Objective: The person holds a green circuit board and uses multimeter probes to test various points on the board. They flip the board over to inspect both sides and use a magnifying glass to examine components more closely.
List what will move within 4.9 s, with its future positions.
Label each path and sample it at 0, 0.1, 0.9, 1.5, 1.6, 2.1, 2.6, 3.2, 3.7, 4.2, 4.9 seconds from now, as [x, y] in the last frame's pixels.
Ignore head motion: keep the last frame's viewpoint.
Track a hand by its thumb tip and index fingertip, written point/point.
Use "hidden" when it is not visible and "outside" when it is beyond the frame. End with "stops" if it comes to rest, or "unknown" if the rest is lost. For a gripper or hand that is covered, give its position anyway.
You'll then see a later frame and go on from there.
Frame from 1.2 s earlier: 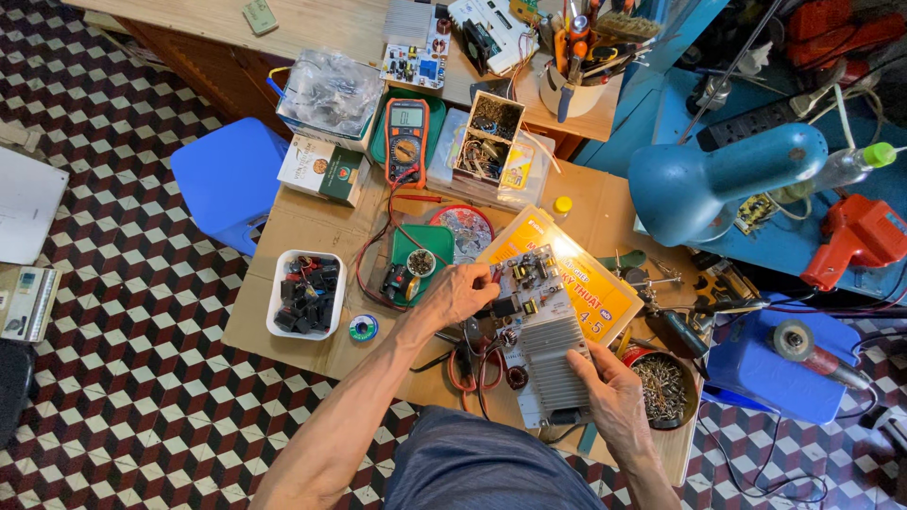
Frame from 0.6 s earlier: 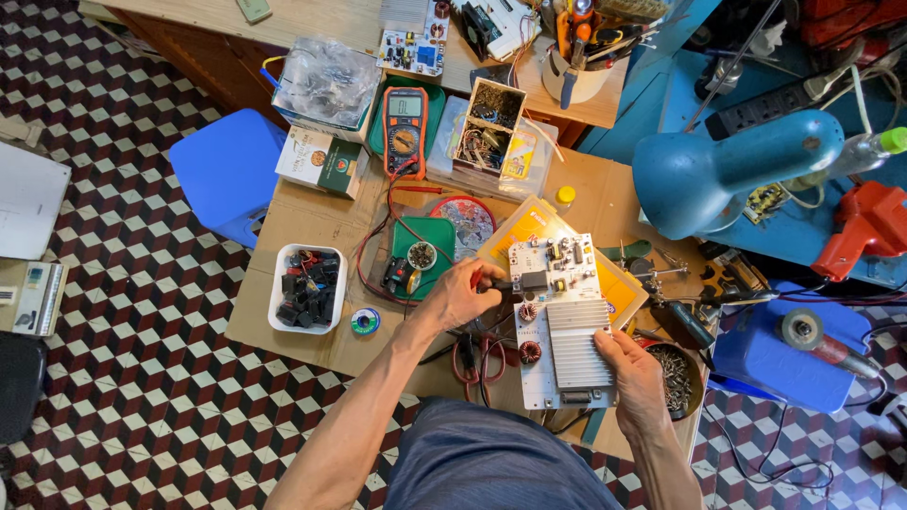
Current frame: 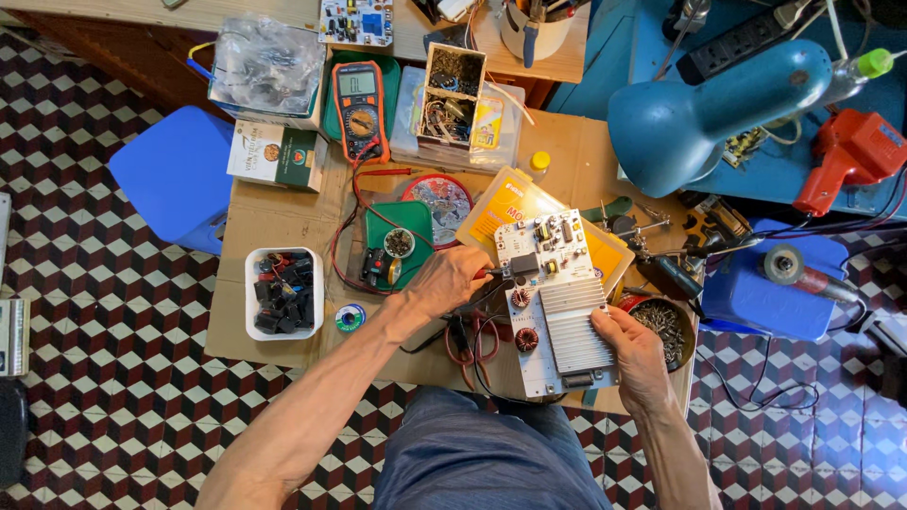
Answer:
white circuit board with heatsink: [556, 303] [564, 299] [463, 248] [249, 95] [243, 74] [267, 71] [272, 61] stops
yellow-labelled plastic kit case: [527, 227] [527, 227] [527, 227] [527, 227] [527, 227] [527, 227] [508, 219] [488, 292] [336, 274] [310, 245] [420, 132]
two-compartment wooden parts box: [449, 96] [449, 96] [449, 96] [449, 96] [449, 96] [449, 96] [449, 96] [449, 96] [449, 96] [458, 97] [544, 68]
black cable with red and black clips: [489, 275] [485, 273] [392, 297] stops
left hand: [490, 281]/[484, 269] [482, 283]/[481, 270] [402, 299]/[419, 278] [180, 123]/[189, 106] [178, 94]/[187, 76] [227, 108]/[212, 99] [428, 225]/[426, 222] [396, 278]/[410, 272] [248, 296]/[275, 284] [235, 276]/[252, 275] [358, 141]/[370, 161]
right hand: [601, 317]/[586, 311] [609, 316]/[594, 311] [503, 264]/[488, 261] [351, 196]/[377, 180] [392, 229]/[404, 222] [431, 299]/[438, 300] [482, 358]/[482, 353] [586, 365]/[563, 353] [457, 284]/[439, 285] [474, 126]/[487, 125] [548, 113]/[542, 133]

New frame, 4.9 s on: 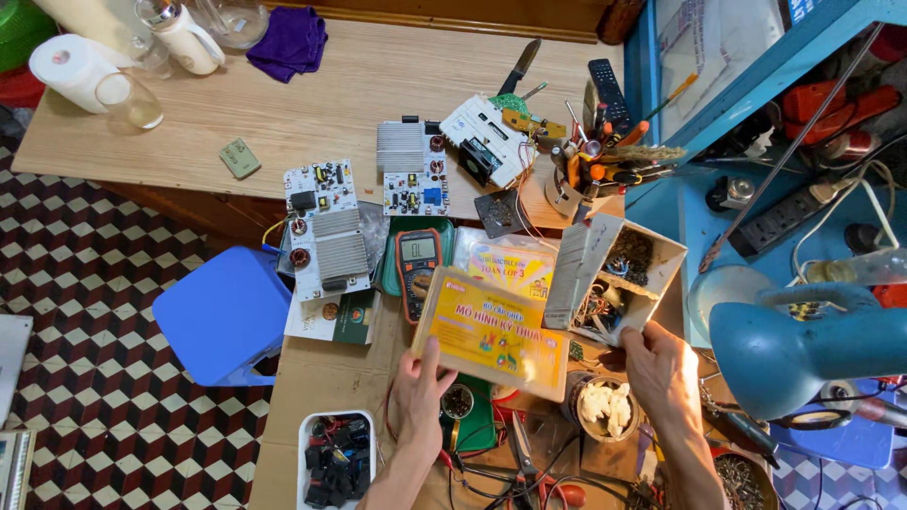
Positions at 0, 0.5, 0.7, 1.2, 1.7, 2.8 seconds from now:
yellow-labelled plastic kit case: [492, 334] [520, 282] [508, 277] [534, 283] stops
two-compartment wooden parts box: [618, 280] [590, 272] [556, 279] [528, 278] stops
clear bottle with yellow cap: [586, 342] [586, 342] [586, 342] [586, 342] [608, 358] [649, 342]
dark perforated plate: [500, 213] [500, 213] [500, 213] [500, 213] [520, 214] [533, 212]
left hand: [428, 343]/[433, 347] [478, 298]/[479, 307] [466, 298]/[469, 304] [465, 247]/[456, 239] [501, 240]/[485, 206] [468, 336]/[456, 311]
right hand: [627, 327]/[616, 337] [607, 314]/[598, 328] [576, 311]/[577, 318] [550, 324]/[554, 323] [610, 383]/[630, 351] [652, 395]/[676, 370]

